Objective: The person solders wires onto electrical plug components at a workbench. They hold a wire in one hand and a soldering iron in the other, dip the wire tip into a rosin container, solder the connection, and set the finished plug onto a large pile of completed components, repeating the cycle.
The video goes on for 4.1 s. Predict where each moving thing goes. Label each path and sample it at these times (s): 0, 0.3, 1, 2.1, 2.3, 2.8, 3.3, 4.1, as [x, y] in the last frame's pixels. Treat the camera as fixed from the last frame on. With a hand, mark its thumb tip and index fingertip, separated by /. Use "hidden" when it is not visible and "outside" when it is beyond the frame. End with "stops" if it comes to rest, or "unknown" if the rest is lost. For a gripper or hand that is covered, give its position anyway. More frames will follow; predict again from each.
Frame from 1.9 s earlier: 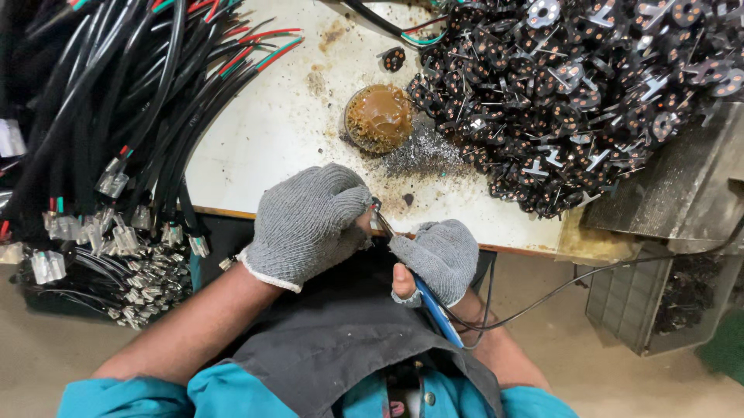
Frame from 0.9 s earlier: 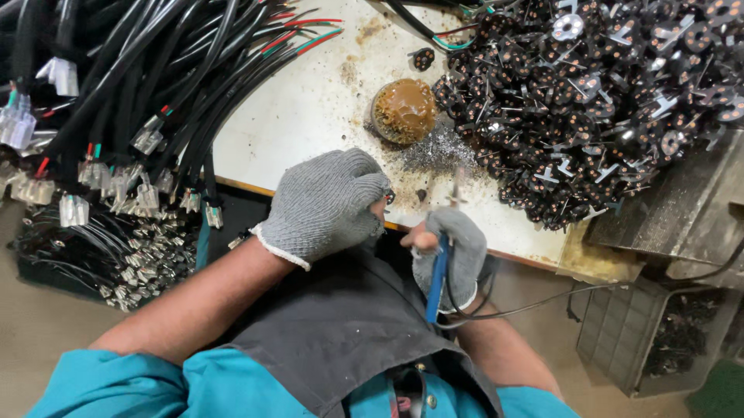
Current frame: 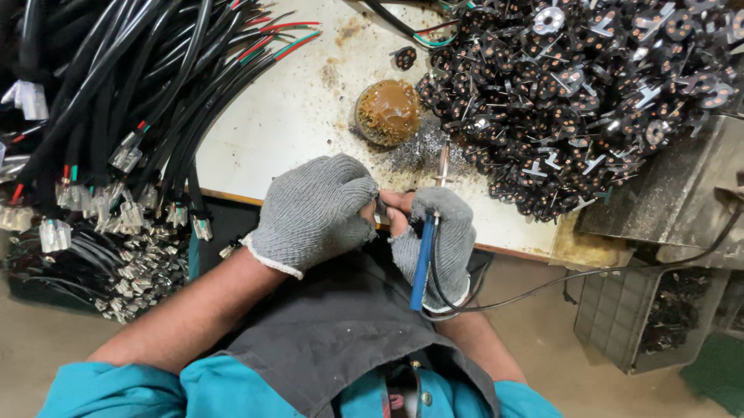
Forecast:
blue-handled soldering iron: [429, 230] [450, 229] [486, 188] [419, 236] [427, 229] [425, 213] [439, 209] [429, 218]
black cable with soldered round plug: [380, 210] [380, 203] [373, 200] [324, 224] [313, 236] hidden hidden hidden
left hand: [370, 211]/[364, 202] [369, 208]/[364, 200] [368, 201]/[363, 197] [317, 243]/[325, 205] [306, 254]/[308, 237] [581, 383]/[592, 375] [482, 367]/[523, 339] [209, 99]/[178, 58]
right hand: [393, 213]/[394, 199] [400, 210]/[432, 202] [469, 154]/[485, 146] [398, 199]/[400, 207] [397, 206]/[399, 191] [398, 193]/[401, 174] [380, 211]/[407, 190] [386, 206]/[403, 185]

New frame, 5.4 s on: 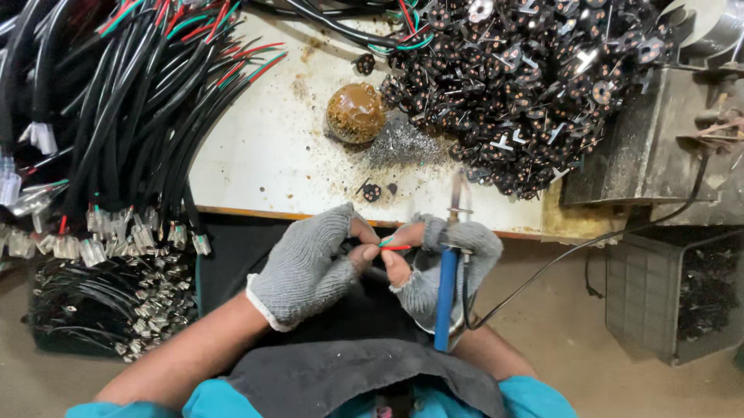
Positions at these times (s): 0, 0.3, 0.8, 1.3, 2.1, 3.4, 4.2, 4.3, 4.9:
blue-handled soldering iron: [450, 258] [446, 254] [422, 264] [449, 259] [438, 222] [418, 220] [441, 227] [434, 237] [420, 260]
black cable with red and green wire ends: [358, 244] [349, 244] [364, 251] [344, 234] [345, 220] [296, 146] [341, 201] [345, 203] [341, 207]
left hand: [376, 253]/[365, 244] [369, 253]/[359, 254] [358, 271]/[361, 251] [366, 244]/[352, 249] [369, 225]/[351, 218] [326, 140]/[307, 142] [355, 206]/[345, 202] stops
right hand: [382, 250]/[397, 238] [384, 255]/[388, 246] [378, 262]/[386, 250] [382, 244]/[402, 232] [379, 227]/[400, 210] [383, 201]/[389, 194] [406, 227]/[417, 200] [407, 246]/[414, 210] [397, 244]/[398, 226]

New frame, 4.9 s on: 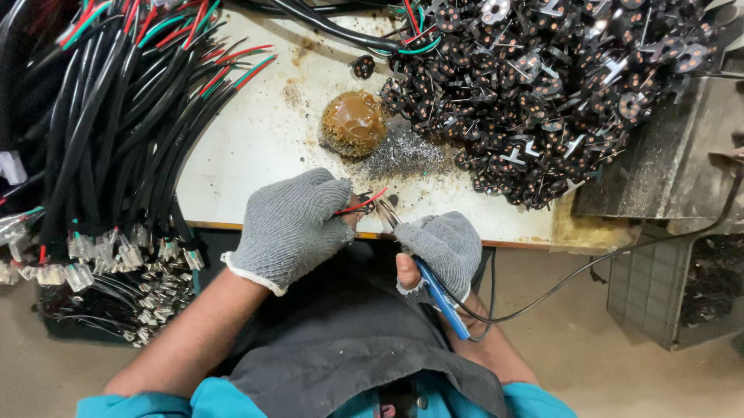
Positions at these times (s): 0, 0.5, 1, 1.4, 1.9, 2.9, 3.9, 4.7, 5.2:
blue-handled soldering iron: [422, 269] [420, 275] [407, 277] [420, 276] [409, 281] [439, 236] [437, 226] stops
black cable with red and green wire ends: [339, 212] [344, 214] [349, 213] [346, 212] [348, 215] [348, 211] [352, 211] [353, 228] [348, 225]
left hand: [358, 215]/[341, 212] [355, 211]/[346, 204] [356, 212]/[352, 199] [353, 214]/[349, 201] [355, 219]/[351, 205] [357, 216]/[352, 199] [358, 217]/[351, 198] [350, 236]/[351, 228] [362, 237]/[356, 226]
right hand: [398, 252]/[400, 233] [394, 259]/[394, 237] [394, 263]/[386, 242] [397, 259]/[395, 237] [389, 266]/[394, 267] [412, 219]/[441, 186] [370, 222]/[398, 206] [381, 225]/[408, 208] [374, 231]/[406, 211]

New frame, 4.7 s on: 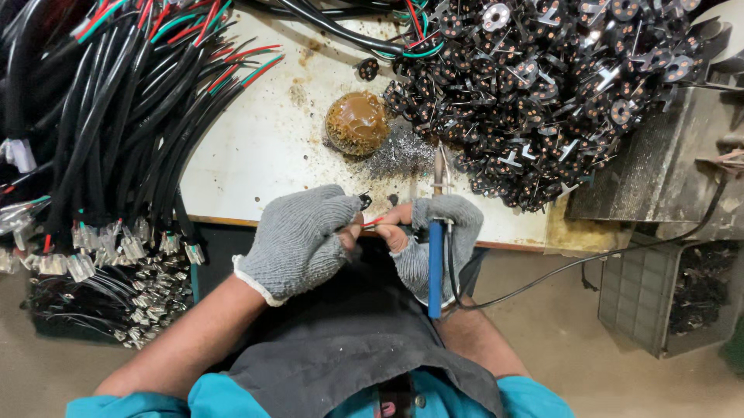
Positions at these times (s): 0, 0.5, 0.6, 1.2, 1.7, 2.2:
left hand: [350, 235]/[350, 227] [361, 237]/[356, 225] [359, 234]/[356, 224] stops
right hand: [381, 225]/[406, 209] [372, 231]/[405, 211] [377, 231]/[419, 204] [373, 233]/[394, 217] [372, 233]/[390, 220] [376, 226]/[402, 211]

